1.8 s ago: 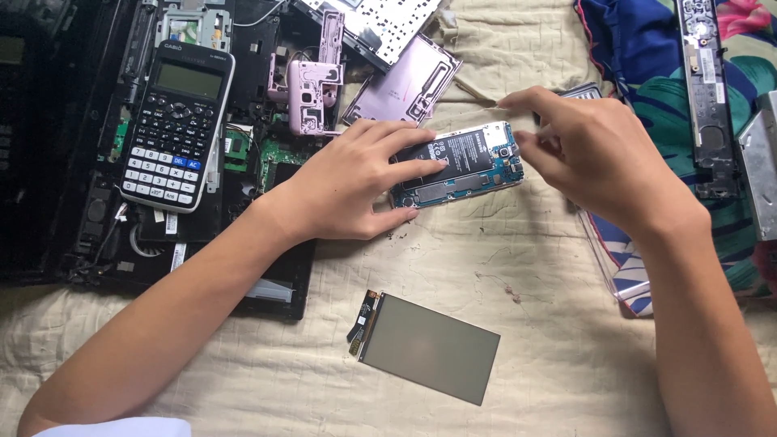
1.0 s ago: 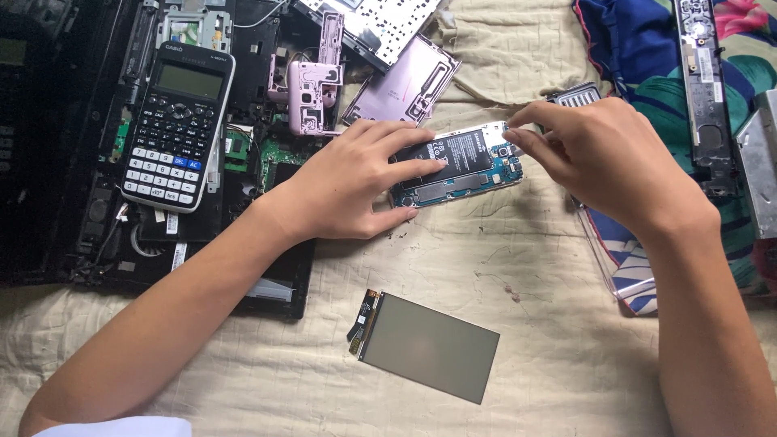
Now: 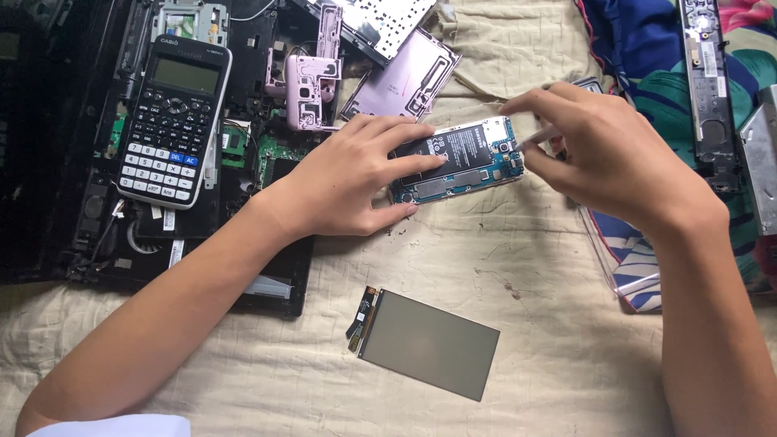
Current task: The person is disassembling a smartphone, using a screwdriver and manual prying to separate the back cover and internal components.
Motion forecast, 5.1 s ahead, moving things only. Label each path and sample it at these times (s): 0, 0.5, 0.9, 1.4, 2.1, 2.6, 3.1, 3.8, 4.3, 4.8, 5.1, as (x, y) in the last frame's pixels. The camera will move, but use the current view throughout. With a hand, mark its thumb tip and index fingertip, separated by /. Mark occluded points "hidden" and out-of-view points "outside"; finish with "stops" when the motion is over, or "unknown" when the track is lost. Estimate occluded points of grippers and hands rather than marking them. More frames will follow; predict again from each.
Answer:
slim silver precision screwdriver: (543, 136) (551, 137) (551, 133) (549, 132) (546, 143) (464, 176) (476, 168) (467, 179) (444, 180) stops
left hand: (415, 211)/(443, 161) (414, 211)/(444, 162) (413, 212)/(443, 161) (413, 211)/(443, 162) (428, 191)/(433, 163) (436, 188)/(417, 182) (414, 157)/(418, 139) (414, 169)/(412, 136) (413, 174)/(411, 134) stops
right hand: (529, 147)/(503, 113) (516, 141)/(515, 125) (522, 134)/(516, 117) (521, 130)/(514, 118) (505, 157)/(497, 128) (447, 186)/(435, 175) (449, 172)/(448, 172) (433, 171)/(436, 165) (415, 171)/(418, 160) stops

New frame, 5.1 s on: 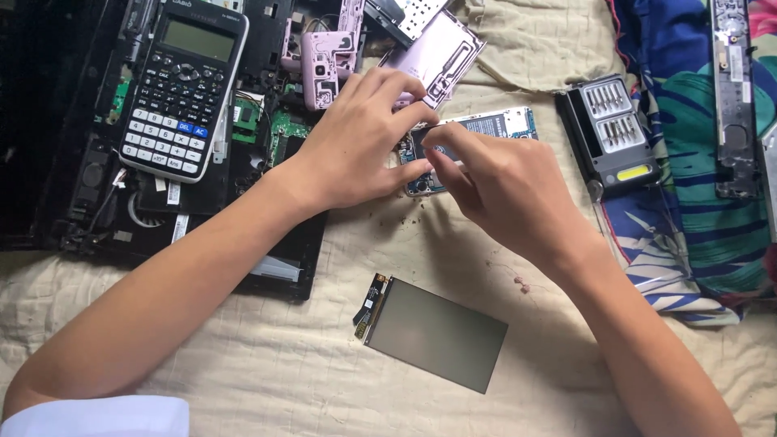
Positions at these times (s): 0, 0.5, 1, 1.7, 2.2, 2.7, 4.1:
right hand: (435, 156)/(437, 150) (439, 158)/(436, 151) (434, 160)/(434, 149) (436, 160)/(434, 152) (439, 162)/(433, 152) (436, 161)/(433, 151) (433, 138)/(436, 123)

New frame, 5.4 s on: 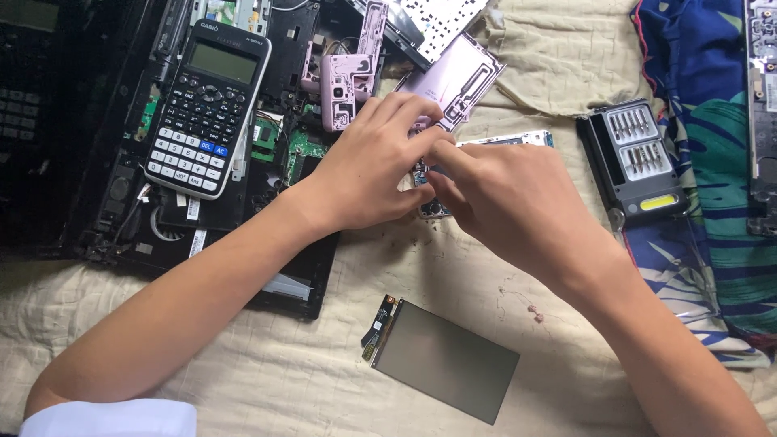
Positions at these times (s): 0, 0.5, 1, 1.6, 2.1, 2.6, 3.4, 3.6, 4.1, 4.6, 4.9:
right hand: (436, 173)/(442, 159) (436, 175)/(444, 160) (440, 187)/(441, 181) (444, 197)/(438, 184) (442, 200)/(420, 186) (446, 201)/(442, 188) (440, 194)/(430, 178) (446, 198)/(419, 173) (443, 198)/(421, 184) (447, 200)/(427, 192) (447, 196)/(425, 177)

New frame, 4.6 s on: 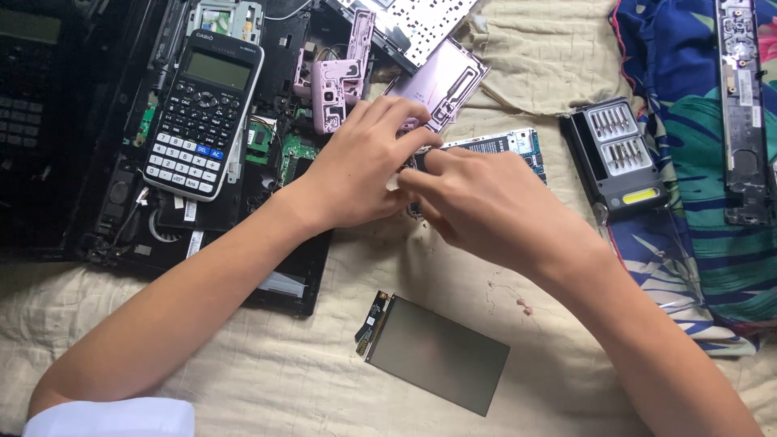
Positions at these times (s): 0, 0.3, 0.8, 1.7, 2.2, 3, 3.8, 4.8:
slim silver precision screwdriver: hidden hidden hidden hidden hidden hidden (454, 177) (540, 139)
left hand: (406, 185)/(434, 142) (411, 188)/(435, 144) (423, 189)/(435, 143) (416, 192)/(432, 143) (427, 189)/(435, 144) (428, 191)/(434, 142) (439, 186)/(435, 143) (440, 166)/(427, 157)
right hand: (435, 198)/(415, 190) (435, 194)/(414, 176) (424, 193)/(430, 182) (443, 198)/(421, 184) (434, 189)/(442, 191) (440, 197)/(434, 187) (446, 190)/(443, 168) (533, 150)/(533, 150)

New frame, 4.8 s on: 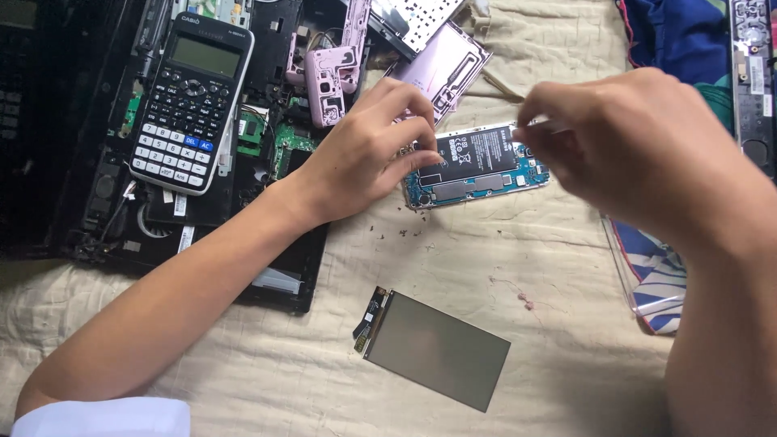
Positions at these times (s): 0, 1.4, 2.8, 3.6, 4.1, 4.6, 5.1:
slim silver precision screwdriver: (543, 129) (574, 131) (491, 140) (502, 116) stops
left hand: (438, 158)/(425, 148) (439, 162)/(431, 154) (437, 140)/(418, 144) (433, 113)/(430, 110) (436, 115)/(428, 101) (439, 120)/(422, 107) (434, 114)/(422, 107)
right hand: (536, 140)/(536, 140) (559, 135)/(562, 142) (466, 149)/(482, 150) (475, 117)/(479, 122) (475, 110)/(478, 118) stops

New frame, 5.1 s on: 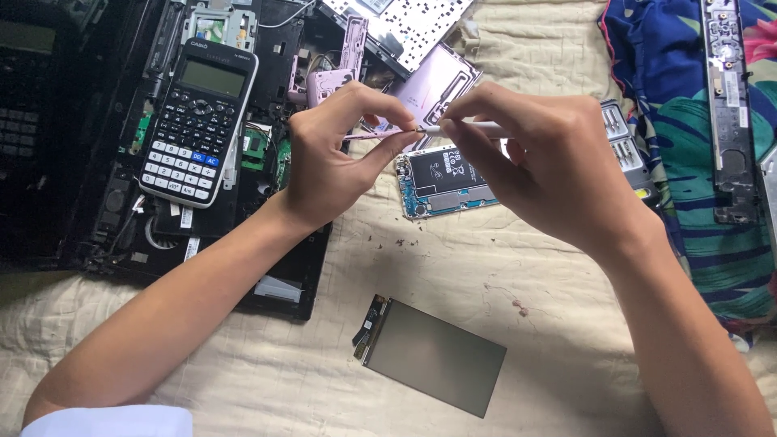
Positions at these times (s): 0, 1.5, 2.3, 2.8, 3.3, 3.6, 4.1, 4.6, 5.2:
slim silver precision screwdriver: (477, 127) (484, 119) (467, 119) (456, 121) (452, 124) (450, 127) (447, 131) (445, 133) (512, 169)
left hand: (419, 129)/(407, 123) (422, 133)/(406, 127) (416, 127)/(399, 122) (412, 125)/(394, 123) (414, 131)/(395, 128) (417, 135)/(396, 129) (418, 140)/(398, 127) (420, 141)/(398, 128) (437, 173)/(435, 143)
right hand: (451, 127)/(458, 136) (451, 119)/(452, 127) (458, 94)/(449, 118) (457, 93)/(442, 122) (453, 97)/(440, 125) (451, 101)/(440, 128) (448, 105)/(438, 133) (446, 107)/(433, 134) (487, 174)/(512, 181)

